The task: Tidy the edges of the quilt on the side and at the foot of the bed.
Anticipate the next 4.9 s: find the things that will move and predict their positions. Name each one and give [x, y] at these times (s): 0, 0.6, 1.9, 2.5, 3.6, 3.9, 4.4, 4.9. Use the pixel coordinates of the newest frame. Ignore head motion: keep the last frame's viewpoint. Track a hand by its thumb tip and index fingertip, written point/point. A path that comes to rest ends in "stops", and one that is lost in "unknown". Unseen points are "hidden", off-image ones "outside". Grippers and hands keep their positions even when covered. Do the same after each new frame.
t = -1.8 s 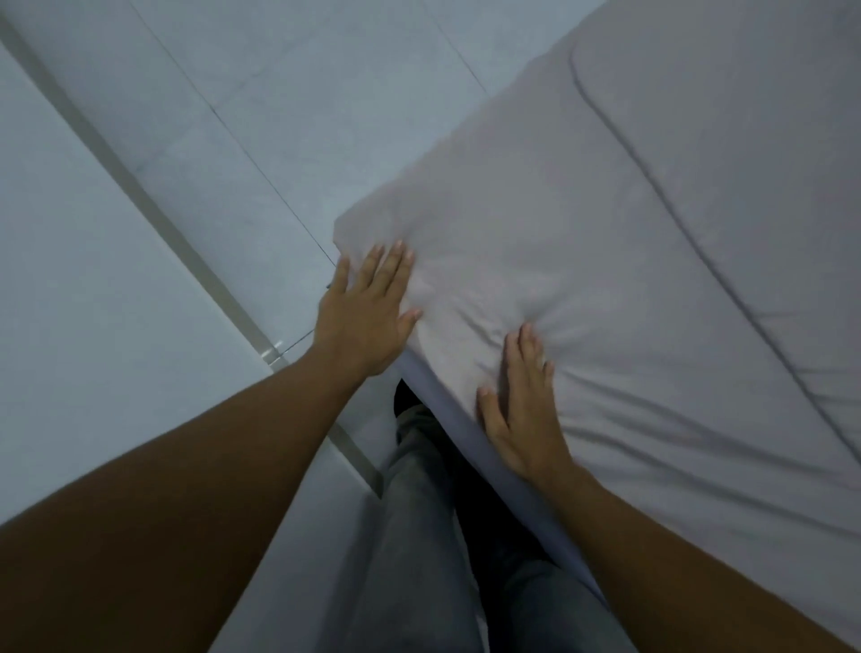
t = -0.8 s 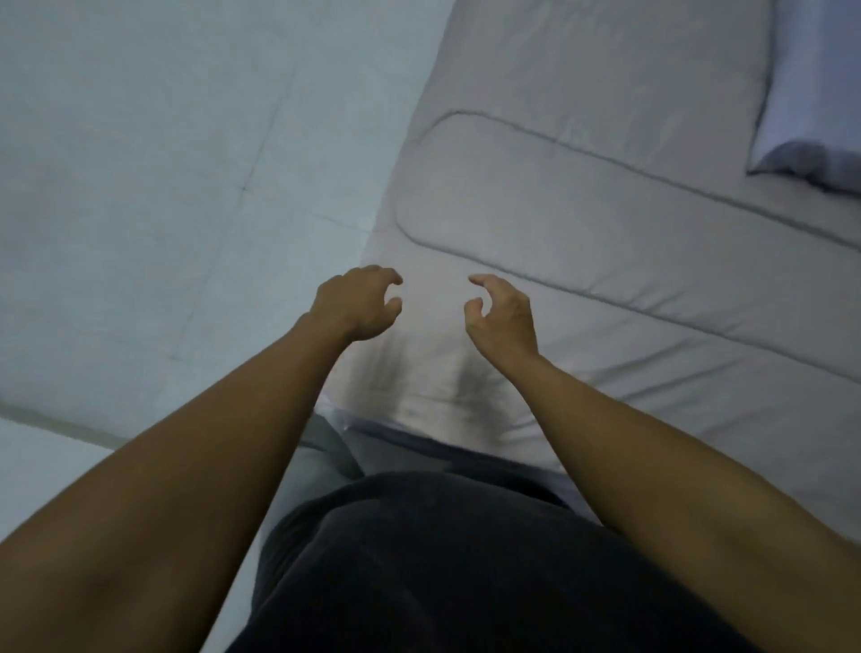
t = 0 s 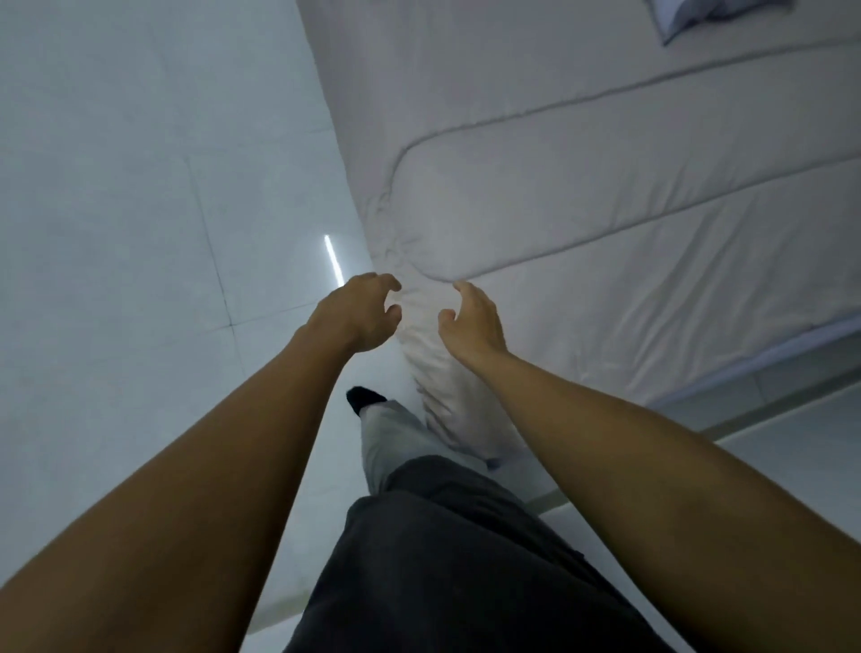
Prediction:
grey-beige quilt: [592, 189] [592, 189] [592, 189] [592, 189] outside outside outside outside
left hand: [399, 304]/[396, 281] [260, 36]/[272, 31] outside outside outside outside outside outside
right hand: [452, 310]/[459, 282] [341, 71]/[351, 52] outside outside outside outside outside outside

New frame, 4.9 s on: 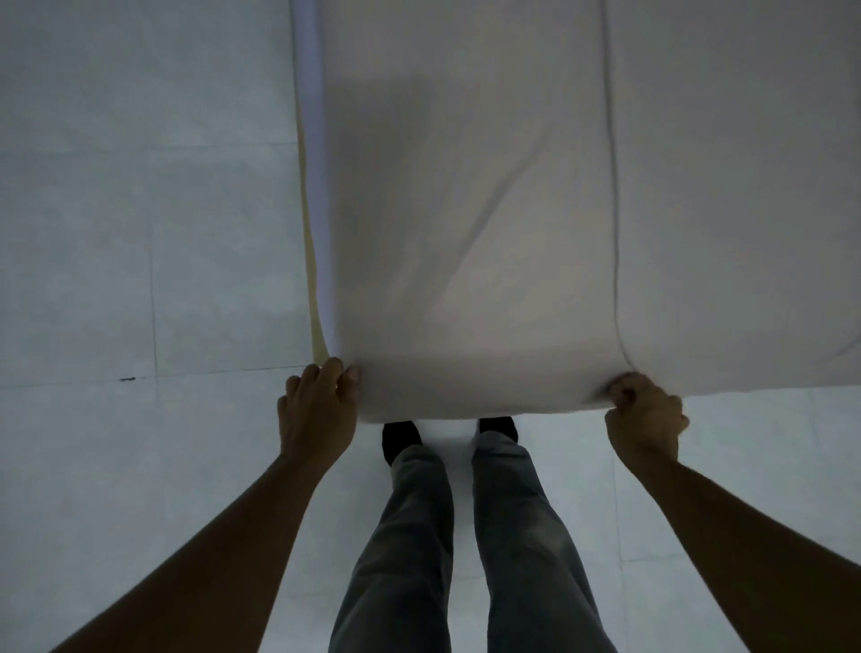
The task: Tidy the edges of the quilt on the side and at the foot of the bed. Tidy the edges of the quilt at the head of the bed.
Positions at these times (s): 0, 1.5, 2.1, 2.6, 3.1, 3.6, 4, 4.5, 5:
grey-beige quilt: [592, 189] outside outside outside outside outside outside outside outside

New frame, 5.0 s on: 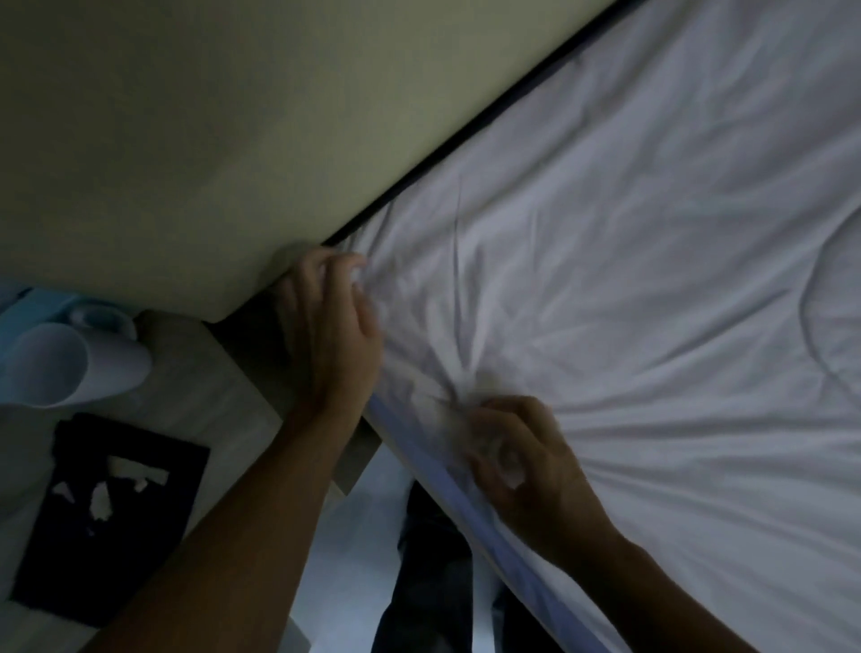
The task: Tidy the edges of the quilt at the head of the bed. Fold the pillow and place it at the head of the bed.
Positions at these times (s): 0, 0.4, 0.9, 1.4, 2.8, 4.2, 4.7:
grey-beige quilt: [659, 310] [660, 296] [659, 313] [665, 351] outside stops
left hand: [355, 292]/[359, 264] [488, 257]/[505, 215] [501, 278]/[505, 217] [483, 359]/[488, 303] outside outside outside
right hand: [474, 453]/[476, 415] [508, 435]/[526, 375] [499, 434]/[528, 373] [566, 475]/[597, 412] outside outside outside

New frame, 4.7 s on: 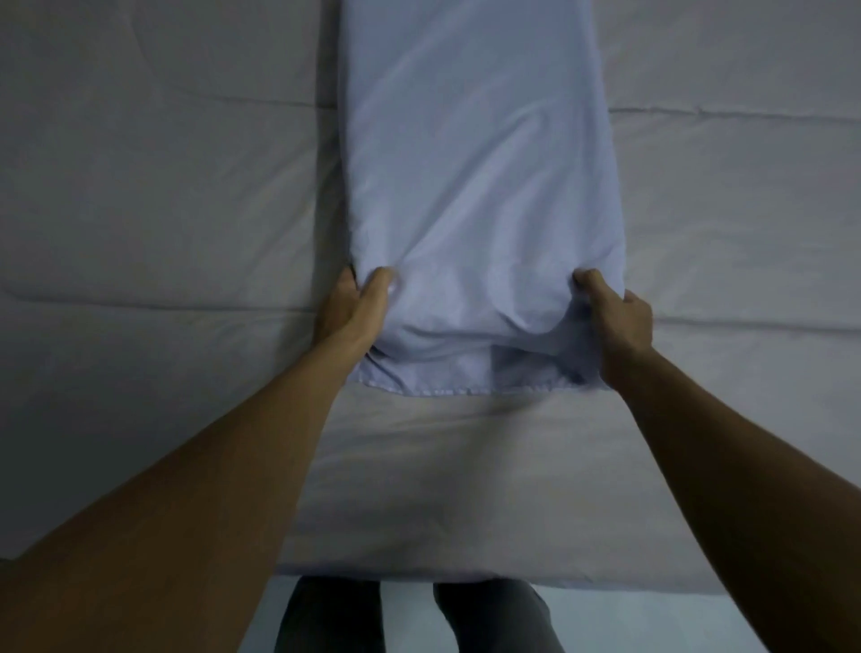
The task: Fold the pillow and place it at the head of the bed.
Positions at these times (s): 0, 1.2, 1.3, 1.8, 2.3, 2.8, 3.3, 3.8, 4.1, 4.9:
lavender pillow: [482, 182] [438, 291] [443, 283] [443, 289] [444, 284] [441, 286] [444, 287] [444, 292] [445, 294] [447, 307]
left hand: [386, 268]/[369, 270] [392, 394]/[359, 328] [396, 394]/[380, 337] [411, 334]/[400, 281] [409, 223]/[402, 177] [395, 140]/[383, 96] [377, 114]/[368, 69] [377, 312]/[353, 262] [364, 368]/[330, 315] [345, 253]/[357, 271]
right hand: [581, 273]/[587, 292] [466, 409]/[507, 345] [457, 411]/[479, 357] [463, 337]/[476, 287] [454, 245]/[473, 195] [469, 162]/[486, 121] [488, 123]/[504, 87] [516, 327]/[546, 285] [565, 401]/[596, 366] [540, 274]/[546, 282]

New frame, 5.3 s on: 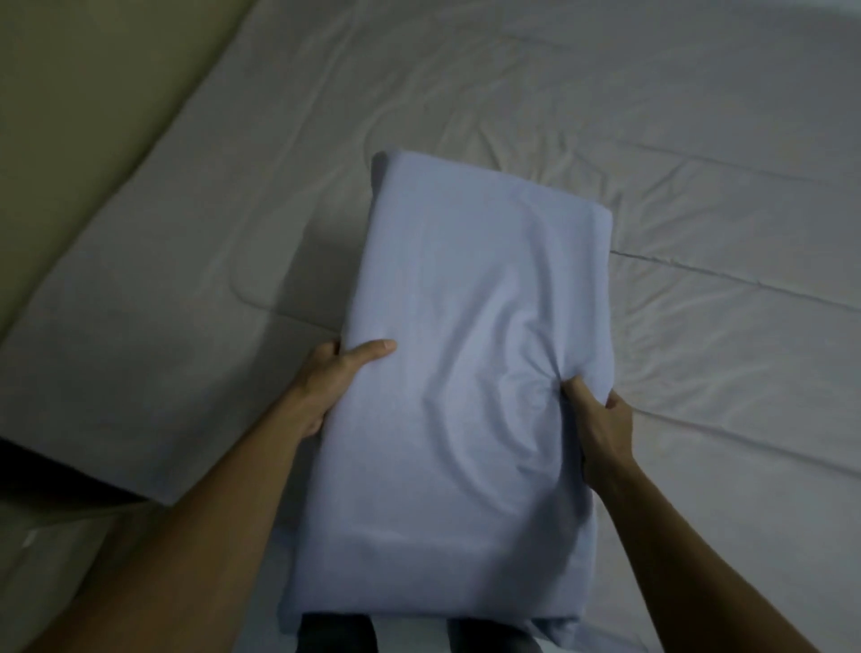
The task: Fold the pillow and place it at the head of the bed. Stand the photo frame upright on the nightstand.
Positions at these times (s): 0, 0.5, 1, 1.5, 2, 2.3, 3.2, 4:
lavender pillow: [468, 384] [287, 305] [187, 293] [164, 265] [153, 260] [137, 265] stops
left hand: [393, 347]/[379, 355] outside outside outside outside outside outside outside
right hand: [565, 378]/[574, 379] [212, 339]/[246, 345] [76, 325]/[71, 327] [64, 300]/[45, 298] [93, 351]/[133, 334] outside outside outside

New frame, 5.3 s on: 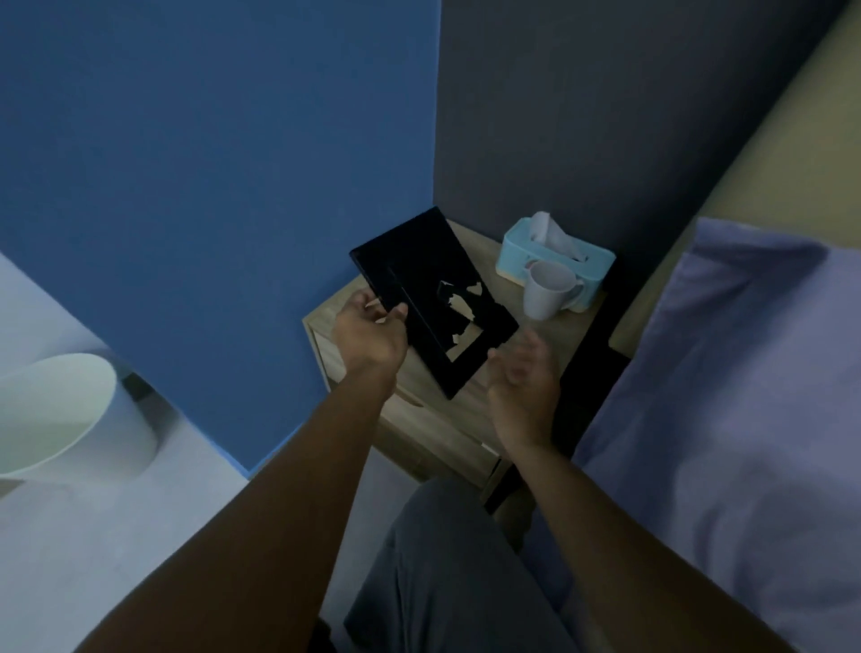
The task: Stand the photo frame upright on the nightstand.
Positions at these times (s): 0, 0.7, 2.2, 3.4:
black photo frame: [433, 302] [429, 303] [433, 277] [451, 271]
left hand: [401, 307]/[394, 293] [391, 298]/[387, 279] [372, 259]/[375, 266] [409, 279]/[402, 252]
right hand: [491, 355]/[520, 327] [477, 333]/[461, 311] [481, 324]/[462, 297] [466, 317]/[468, 294]

